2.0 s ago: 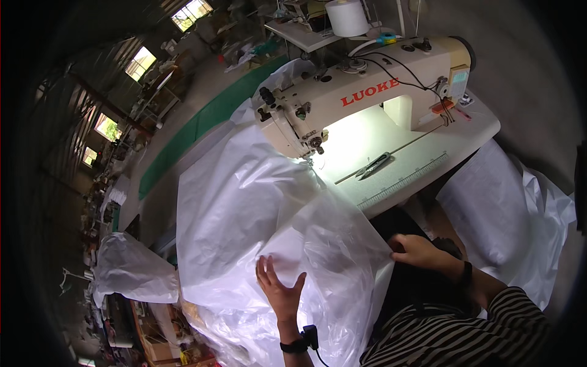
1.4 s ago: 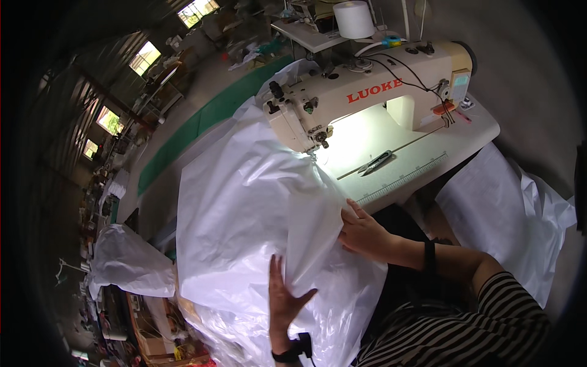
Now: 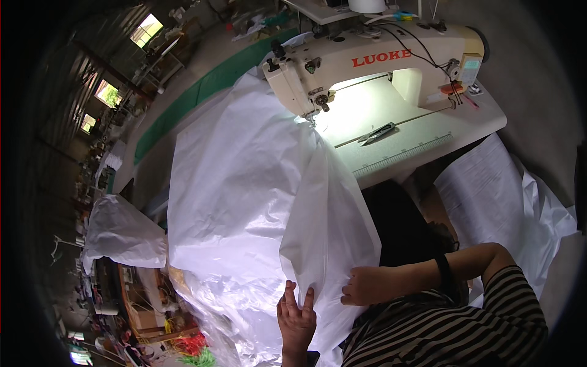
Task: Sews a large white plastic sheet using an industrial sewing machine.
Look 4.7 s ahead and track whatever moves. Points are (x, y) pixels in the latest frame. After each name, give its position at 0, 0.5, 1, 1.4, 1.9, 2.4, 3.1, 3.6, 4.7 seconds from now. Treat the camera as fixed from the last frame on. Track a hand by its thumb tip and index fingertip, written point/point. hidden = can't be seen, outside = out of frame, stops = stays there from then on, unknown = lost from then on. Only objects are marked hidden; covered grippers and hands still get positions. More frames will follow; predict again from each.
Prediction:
large white plastic sheet: (266, 216) (268, 225) (270, 240) (266, 233) (262, 242) (262, 243) (256, 215) (254, 191) (263, 193)
left hand: (304, 305)/(309, 287) (339, 314)/(338, 307) (355, 335)/(346, 313) (320, 328)/(318, 324) (353, 330)/(353, 328) (349, 341)/(351, 325) (373, 328)/(376, 324) (361, 303)/(358, 304) (327, 269)/(322, 274)
right hand: (358, 298)/(351, 296) (370, 323)/(363, 321) (349, 336)/(336, 336) (370, 301)/(363, 297) (371, 344)/(359, 340) (371, 349)/(358, 349) (341, 250)/(335, 249) (337, 179)/(329, 157) (361, 248)/(357, 215)

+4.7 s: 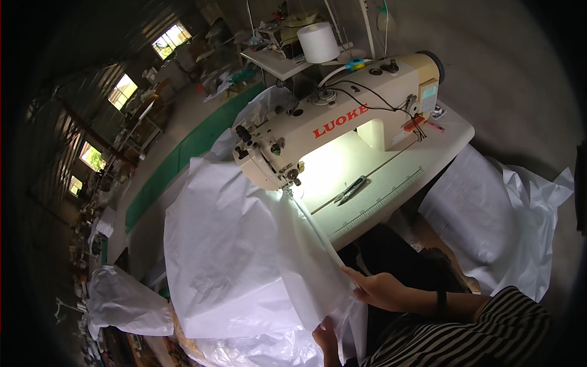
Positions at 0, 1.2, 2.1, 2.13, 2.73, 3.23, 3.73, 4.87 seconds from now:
large white plastic sheet: (257, 261) (245, 260) (247, 252) (247, 252) (248, 251) (245, 261) (250, 267) (220, 272)
left hand: (331, 317)/(329, 322) (241, 292)/(237, 294) (233, 257)/(224, 251) (233, 257)/(224, 251) (265, 272)/(251, 262) (309, 282)/(308, 281) (344, 312)/(342, 309) (327, 365)/(324, 346)
right hand: (357, 296)/(347, 268) (315, 232)/(303, 213) (308, 223)/(297, 208) (308, 222)/(297, 208) (307, 223)/(296, 206) (327, 275)/(323, 255) (338, 297)/(333, 295) (303, 317)/(302, 313)

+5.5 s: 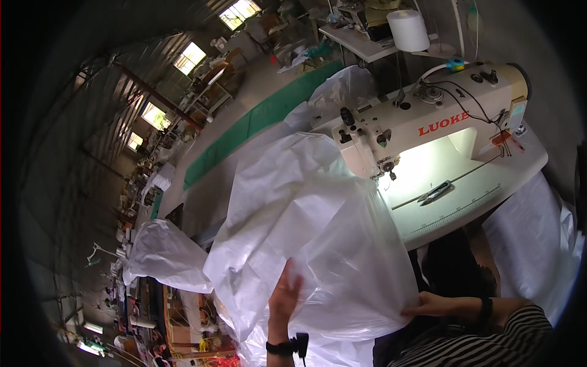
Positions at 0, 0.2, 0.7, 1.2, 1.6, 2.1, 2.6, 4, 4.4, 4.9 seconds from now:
large white plastic sheet: (310, 243) (312, 245) (323, 248) (330, 269) (332, 267) (336, 267) (333, 266) (333, 256) (330, 251) (336, 258)
left hand: (299, 278)/(290, 265) (295, 295)/(292, 285) (254, 310)/(255, 290) (422, 336)/(428, 326) (337, 273)/(331, 257) (386, 228)/(383, 207) (387, 223)/(384, 202) (373, 210)/(374, 195) (345, 201)/(348, 189) (393, 331)/(384, 312)
right hand: (403, 313)/(401, 313) (411, 313)/(412, 317) (408, 310)/(404, 313) (420, 304)/(425, 287) (411, 304)/(413, 311) (417, 257)/(414, 260) (407, 238)/(402, 223) (385, 217)/(381, 204) (380, 213)/(374, 197) (405, 309)/(406, 302)

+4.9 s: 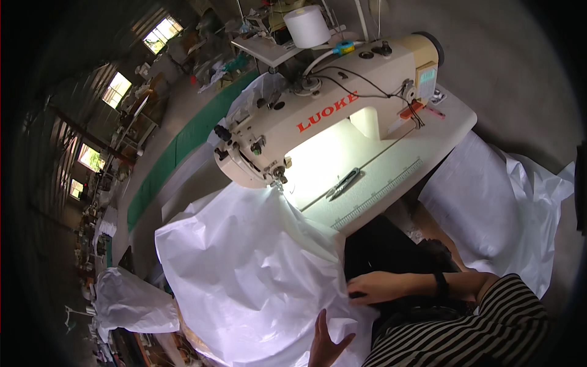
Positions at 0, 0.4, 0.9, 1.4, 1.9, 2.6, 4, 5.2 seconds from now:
large white plastic sheet: (261, 271) (255, 277) (250, 284) (258, 293) (259, 300) (258, 304) (267, 322) (264, 320)
left hand: (347, 327)/(328, 312) (310, 325)/(300, 313) (314, 351)/(294, 338) outside/(305, 348) outside/(286, 366) (324, 359)/(325, 355) outside/(304, 366) (250, 364)/(244, 355)
right hand: (348, 305)/(348, 298) (333, 351)/(322, 343) (334, 285)/(333, 280) outside outside (338, 327)/(334, 327) (410, 365)/(409, 363) (467, 309)/(467, 306)

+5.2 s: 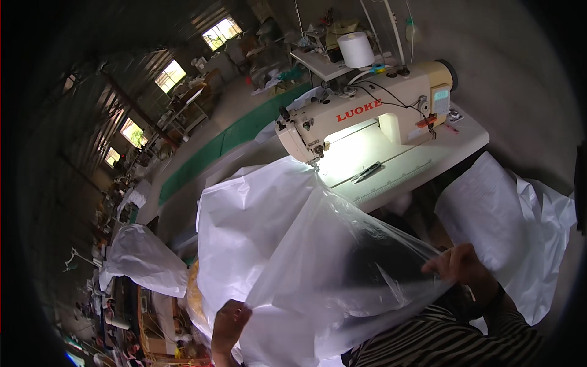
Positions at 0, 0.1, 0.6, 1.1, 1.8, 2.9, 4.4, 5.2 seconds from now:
large white plastic sheet: (280, 252) (279, 253) (273, 251) (270, 252) (272, 240) (299, 240) (274, 231) (270, 222)
left hand: (247, 314)/(245, 304) (243, 309)/(239, 300) (310, 333)/(315, 323) (312, 333)/(316, 324) (282, 333)/(283, 325) (322, 330)/(328, 325) (349, 295)/(350, 291) (328, 232)/(326, 226)
right hand: (455, 273)/(455, 273) (435, 298)/(435, 295) (320, 362)/(321, 356) (312, 339)/(301, 333) (357, 274)/(358, 266) (416, 235)/(406, 229) (341, 237)/(338, 215) (330, 207)/(330, 197)

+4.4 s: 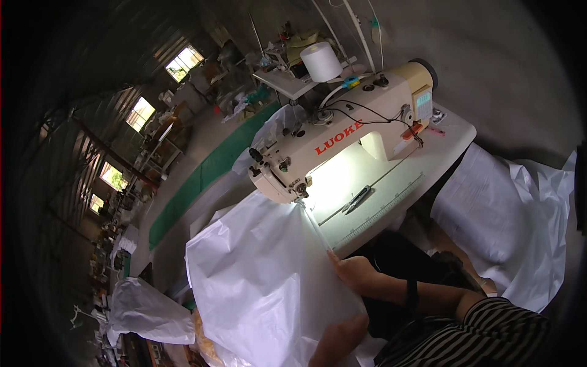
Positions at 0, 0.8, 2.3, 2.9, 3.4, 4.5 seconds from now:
large white plastic sheet: (271, 280) (265, 269) (274, 274) (273, 268) (276, 263) (278, 270)
left hand: (363, 328)/(363, 325) (327, 270)/(324, 264) (277, 295)/(274, 283) (328, 287)/(324, 282) (340, 284)/(338, 278) (343, 288)/(341, 287)
right hand: (342, 270)/(334, 248) (324, 240)/(321, 229) (377, 270)/(372, 266) (363, 283)/(366, 282) (353, 303)/(353, 294) (375, 265)/(374, 260)

